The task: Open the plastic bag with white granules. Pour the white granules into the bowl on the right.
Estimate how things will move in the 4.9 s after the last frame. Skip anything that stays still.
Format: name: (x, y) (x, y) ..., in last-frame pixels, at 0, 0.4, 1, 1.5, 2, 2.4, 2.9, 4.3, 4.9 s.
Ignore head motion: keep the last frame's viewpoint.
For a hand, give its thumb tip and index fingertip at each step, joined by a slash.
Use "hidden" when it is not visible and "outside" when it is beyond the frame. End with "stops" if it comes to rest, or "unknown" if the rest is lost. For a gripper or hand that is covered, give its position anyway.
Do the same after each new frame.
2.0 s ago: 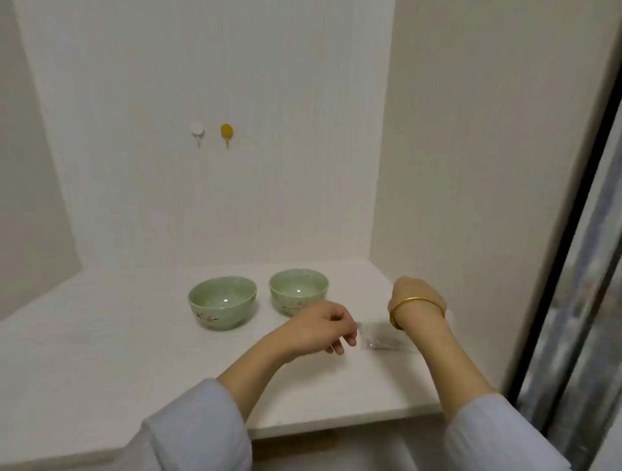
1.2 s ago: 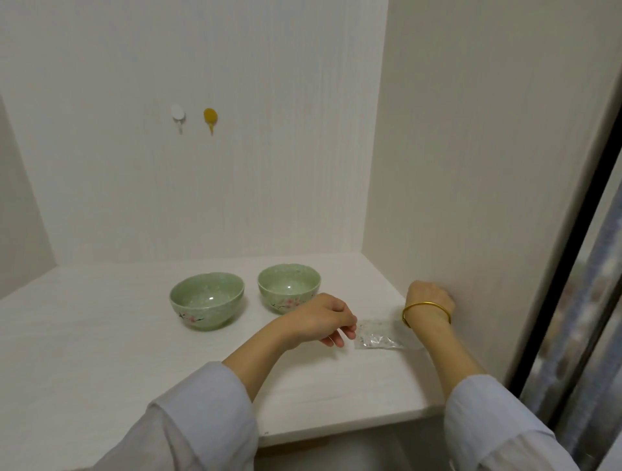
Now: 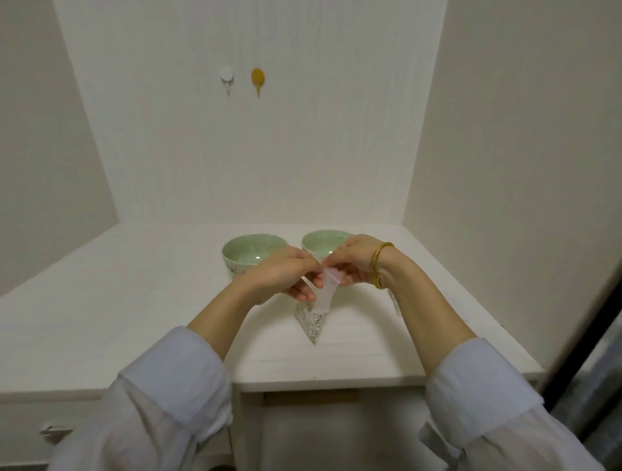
clear plastic bag of white granules: (317, 304) (318, 310) (322, 310) (316, 304) (314, 305) (314, 296) (315, 299) (384, 250) (410, 244)
green ceramic bowl with flower pattern: (326, 245) (326, 245) (326, 245) (326, 245) (326, 245) (326, 245) (326, 245) (326, 245) (338, 256)
left hand: (322, 266)/(323, 277) (328, 262)/(315, 280) (325, 277)/(322, 285) (321, 269)/(331, 284) (313, 267)/(328, 282) (312, 260)/(312, 270) (294, 258)/(285, 267) (327, 259)/(324, 272) (319, 267)/(321, 267)
right hand: (320, 263)/(329, 266) (315, 267)/(313, 277) (318, 267)/(315, 275) (319, 257)/(317, 278) (314, 256)/(312, 276) (320, 258)/(322, 266) (339, 272)/(343, 279) (372, 265)/(367, 257) (392, 256)/(386, 250)

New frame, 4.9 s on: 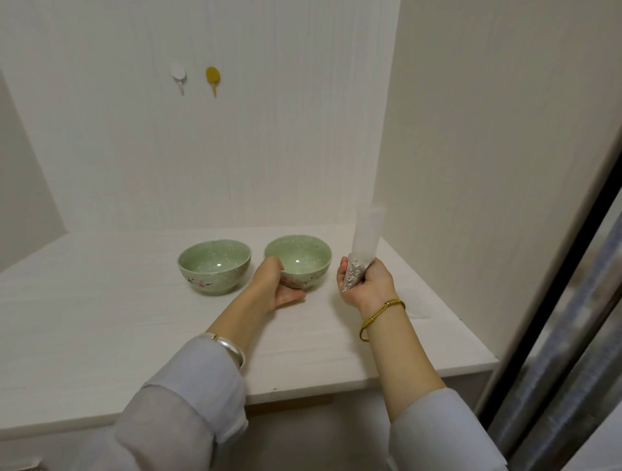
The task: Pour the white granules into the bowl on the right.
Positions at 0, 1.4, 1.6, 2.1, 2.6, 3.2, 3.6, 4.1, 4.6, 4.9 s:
clear plastic bag of white granules: (363, 247) (331, 258) (323, 261) (314, 270) (314, 273) (310, 276) (307, 278) (306, 280) stops
green ceramic bowl with flower pattern: (298, 260) (269, 324) stops
left hand: (283, 271)/(286, 271) (254, 283)/(252, 313) (259, 284)/(276, 288) (256, 296)/(276, 289) stops
right hand: (355, 257)/(348, 251) (335, 247)/(336, 255) (337, 244)/(342, 261) (337, 243)/(348, 265) (337, 239)/(345, 259) (329, 235)/(336, 252) (326, 238)/(332, 252) (323, 239)/(330, 254) stops

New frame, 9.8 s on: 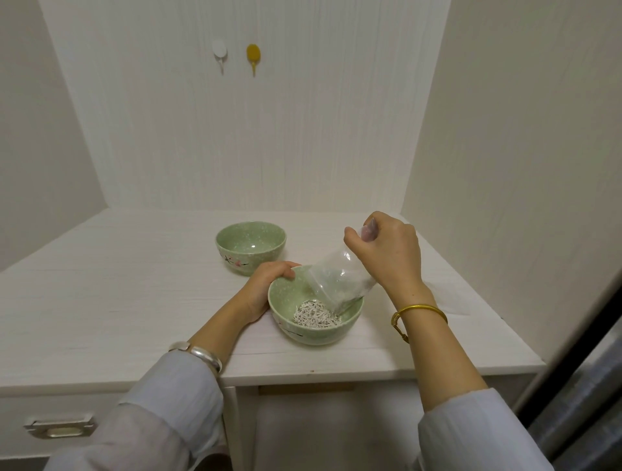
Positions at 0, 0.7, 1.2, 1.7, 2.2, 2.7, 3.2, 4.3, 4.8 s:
clear plastic bag of white granules: (342, 274) (334, 273) (328, 275) (327, 271) (322, 268) (311, 242) (316, 239) (319, 233) (381, 255)
left hand: (293, 278)/(311, 274) (293, 278)/(311, 273) (294, 280)/(313, 277) (290, 261)/(310, 261) (325, 269)/(315, 268) (312, 247)/(310, 250) (315, 247)/(318, 250) (321, 254)/(320, 249) (285, 256)/(289, 249)
right hand: (350, 228)/(362, 239) (339, 227)/(354, 237) (328, 228)/(343, 237) (314, 225)/(336, 229) (293, 220)/(326, 224) (336, 233)/(335, 245) (323, 264)/(320, 261) (336, 245)/(333, 255) (396, 263)/(401, 273)

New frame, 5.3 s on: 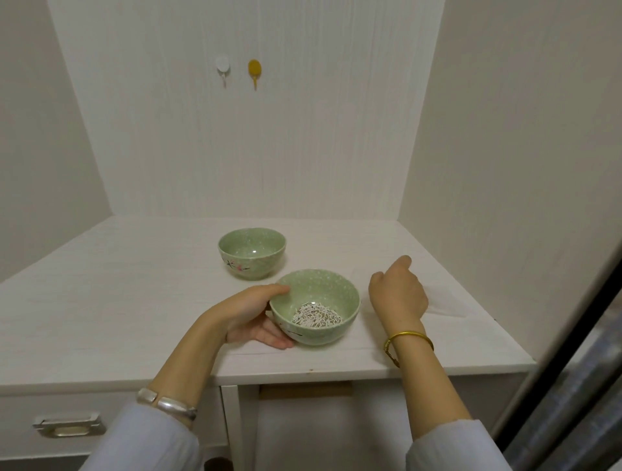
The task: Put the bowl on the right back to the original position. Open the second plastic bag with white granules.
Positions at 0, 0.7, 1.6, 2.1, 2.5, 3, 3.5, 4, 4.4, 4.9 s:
green ceramic bowl with flower pattern: (315, 306) (322, 274) (323, 261) (326, 249) stops
clear plastic bag of white granules: (442, 302) (442, 302) (442, 302) (442, 302) (442, 302) (442, 302) (460, 299) (461, 282) (399, 273) (314, 296)
left hand: (290, 290)/(297, 307) (304, 288)/(312, 263) (310, 270)/(316, 261) (321, 255)/(312, 251) (318, 256)/(308, 250) (334, 253)/(322, 254) (402, 291)/(411, 282) (382, 286)/(391, 274) (333, 262)/(341, 250) (305, 270)/(316, 262)
right hand: (390, 276)/(399, 269) (384, 271)/(379, 273) (386, 270)/(380, 274) (392, 274)/(384, 277) (393, 279)/(386, 285) (433, 290)/(430, 299) (462, 305)/(459, 308) (437, 279)/(441, 280) (389, 241)/(387, 245) (329, 266)/(332, 268)

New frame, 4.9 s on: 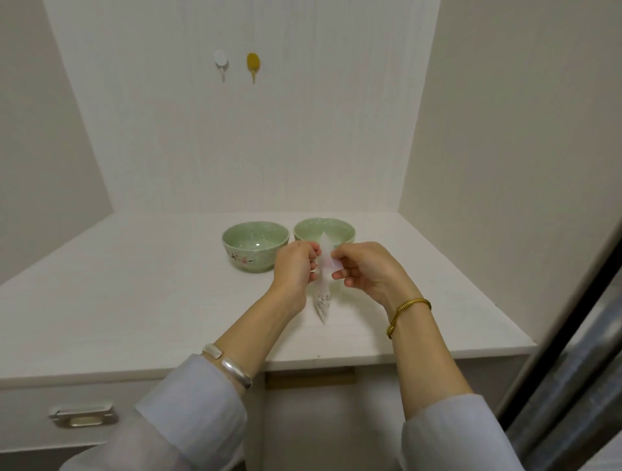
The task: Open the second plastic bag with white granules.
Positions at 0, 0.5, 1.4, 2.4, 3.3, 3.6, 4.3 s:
clear plastic bag of white granules: (325, 278) (316, 281) (342, 286) (346, 288) (332, 273) (347, 284) (344, 262)
left hand: (309, 260)/(320, 252) (320, 257)/(324, 256) (327, 253)/(340, 263) (321, 256)/(318, 259) (309, 244)/(297, 246) (328, 258)/(318, 269) (326, 226)/(315, 233)
right hand: (333, 255)/(336, 257) (329, 256)/(338, 259) (320, 252)/(337, 261) (329, 252)/(325, 262) (344, 244)/(356, 252) (339, 246)/(353, 256) (353, 242)/(342, 263)

